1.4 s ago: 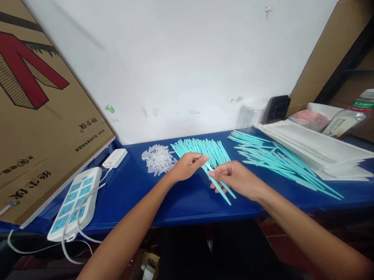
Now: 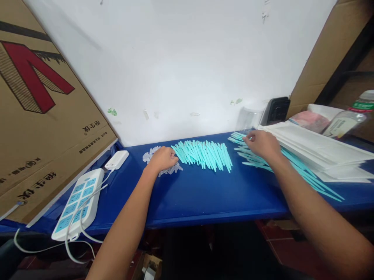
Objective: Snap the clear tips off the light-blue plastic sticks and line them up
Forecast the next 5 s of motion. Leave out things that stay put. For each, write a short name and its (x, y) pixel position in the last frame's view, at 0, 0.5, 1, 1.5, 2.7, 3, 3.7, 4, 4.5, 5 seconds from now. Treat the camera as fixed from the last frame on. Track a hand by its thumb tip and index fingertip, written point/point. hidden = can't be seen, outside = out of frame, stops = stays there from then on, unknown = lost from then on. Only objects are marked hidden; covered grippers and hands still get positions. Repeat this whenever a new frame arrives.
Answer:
bunch of light-blue plastic sticks: hidden hidden (239, 141) (237, 140) (207, 158) (211, 158) (207, 153) (209, 160) (214, 165) (220, 151)
left hand: (174, 159)/(170, 162) (175, 156)/(174, 157) (179, 152)/(178, 154) (183, 152)/(181, 154) (200, 151)/(193, 163) (203, 153)/(199, 167) (195, 149)/(187, 160) (197, 150)/(190, 164) (203, 153)/(192, 165) (174, 137)/(170, 151)
right hand: (243, 139)/(246, 141) (244, 153)/(247, 151) (240, 143)/(243, 143) (237, 142)/(243, 142) (211, 160)/(208, 157) (205, 162)/(211, 155) (212, 153)/(223, 158) (211, 161)/(223, 164) (211, 167)/(219, 171) (216, 151)/(231, 155)

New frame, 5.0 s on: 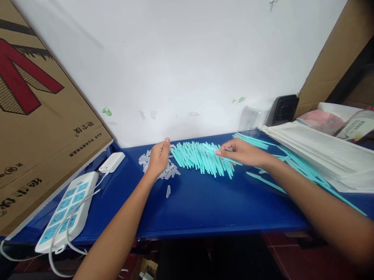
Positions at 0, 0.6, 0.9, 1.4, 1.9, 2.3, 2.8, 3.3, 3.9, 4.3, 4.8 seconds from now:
single light-blue plastic stick: hidden hidden (226, 147) (207, 165) (227, 144) (228, 155) hidden hidden hidden hidden hidden
left hand: (171, 140)/(166, 154) (187, 161)/(176, 167) (183, 170)/(176, 171) (203, 165)/(200, 168) (183, 158)/(176, 165) (181, 166)/(178, 167) (189, 175)/(188, 170) (181, 176)/(186, 169) (178, 176)/(179, 165) (174, 173)/(175, 166) (174, 168)/(173, 158)
right hand: (217, 155)/(233, 160) (220, 149)/(226, 153) (228, 142)/(227, 151) (206, 166)/(213, 174) (222, 142)/(230, 156) (222, 144)/(225, 151) (231, 139)/(233, 141) (236, 135)/(237, 138) (237, 135)/(238, 137) (238, 135)/(238, 137) (244, 131)/(244, 133)

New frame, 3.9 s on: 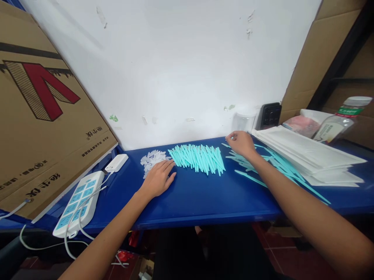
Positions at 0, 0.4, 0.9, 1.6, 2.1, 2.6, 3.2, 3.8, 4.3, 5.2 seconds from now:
bunch of light-blue plastic sticks: hidden hidden hidden (266, 171) (260, 166) (207, 145) (197, 158) (200, 155) (196, 151) (197, 161)
left hand: (175, 174)/(176, 164) (171, 171)/(173, 166) (172, 167)/(171, 159) (185, 152)/(186, 145) (184, 153)/(186, 149) (184, 151)/(186, 153) (188, 153)/(184, 164) (188, 153)/(181, 164) (181, 148)/(179, 160) (186, 151)/(180, 163)
right hand: (227, 138)/(228, 140) (228, 138)/(229, 140) (233, 135)/(234, 137) (257, 173)/(259, 166) (256, 162)/(257, 163) (208, 146)/(214, 150) (192, 159)/(198, 164) (206, 128)/(206, 135) (198, 139)/(200, 144) (195, 160)/(203, 166)

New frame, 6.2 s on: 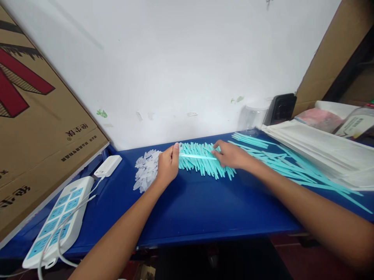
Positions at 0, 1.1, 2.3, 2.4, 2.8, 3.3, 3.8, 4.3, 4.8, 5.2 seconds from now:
bunch of light-blue plastic sticks: (198, 156) (216, 156) hidden hidden hidden hidden hidden hidden hidden hidden
bunch of light-blue plastic sticks: hidden hidden (241, 139) (240, 139) (240, 139) (241, 137) (208, 156) (203, 164) (200, 164) (197, 167)
left hand: (178, 146)/(173, 159) (163, 145)/(159, 156) (173, 150)/(166, 157) (173, 149)/(166, 156) (174, 150)/(168, 157) (176, 150)/(170, 158) (187, 152)/(186, 161) (190, 152)/(182, 165) (187, 149)/(187, 159) (185, 149)/(175, 165)
right hand: (212, 152)/(215, 150) (214, 150)/(223, 155) (244, 143)/(250, 144) (244, 144)/(249, 145) (244, 143)/(248, 144) (242, 141)/(247, 144) (210, 159)/(215, 161) (201, 170)/(210, 170) (195, 167)/(200, 177) (194, 168)/(200, 180)

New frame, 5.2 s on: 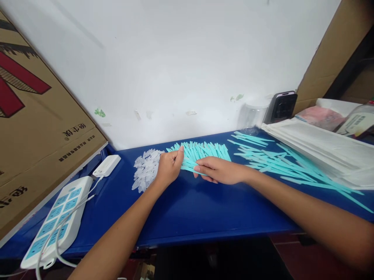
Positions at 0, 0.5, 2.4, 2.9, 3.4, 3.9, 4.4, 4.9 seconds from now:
bunch of light-blue plastic sticks: (196, 166) (202, 153) hidden hidden hidden hidden hidden hidden
bunch of light-blue plastic sticks: hidden hidden (243, 137) (242, 138) (242, 136) (208, 159) (211, 164) (214, 172)
left hand: (183, 149)/(173, 165) (154, 137)/(151, 154) unknown
right hand: (192, 168)/(199, 180) (202, 156)/(207, 165) (246, 143)/(250, 141) (245, 144)/(249, 144) (243, 140)/(247, 143) (210, 167)/(217, 165) (208, 166)/(219, 168) (202, 168)/(214, 177)

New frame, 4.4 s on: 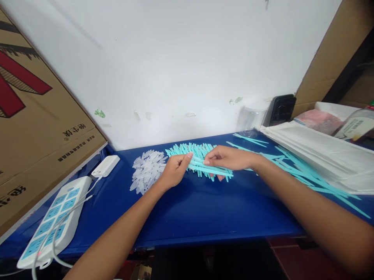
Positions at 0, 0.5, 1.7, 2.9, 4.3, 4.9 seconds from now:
bunch of light-blue plastic sticks: (208, 166) (211, 175) (203, 157) (197, 164) (210, 150) (216, 154)
left hand: (193, 155)/(183, 169) (197, 159)/(187, 174) (169, 141)/(167, 154) (184, 148)/(175, 162) (160, 139)/(156, 155) (158, 156)/(152, 162)
right hand: (205, 169)/(217, 171) (199, 170)/(211, 179) (207, 161)/(216, 172) (201, 170)/(207, 173) (208, 153)/(224, 156) (213, 144)/(226, 152)

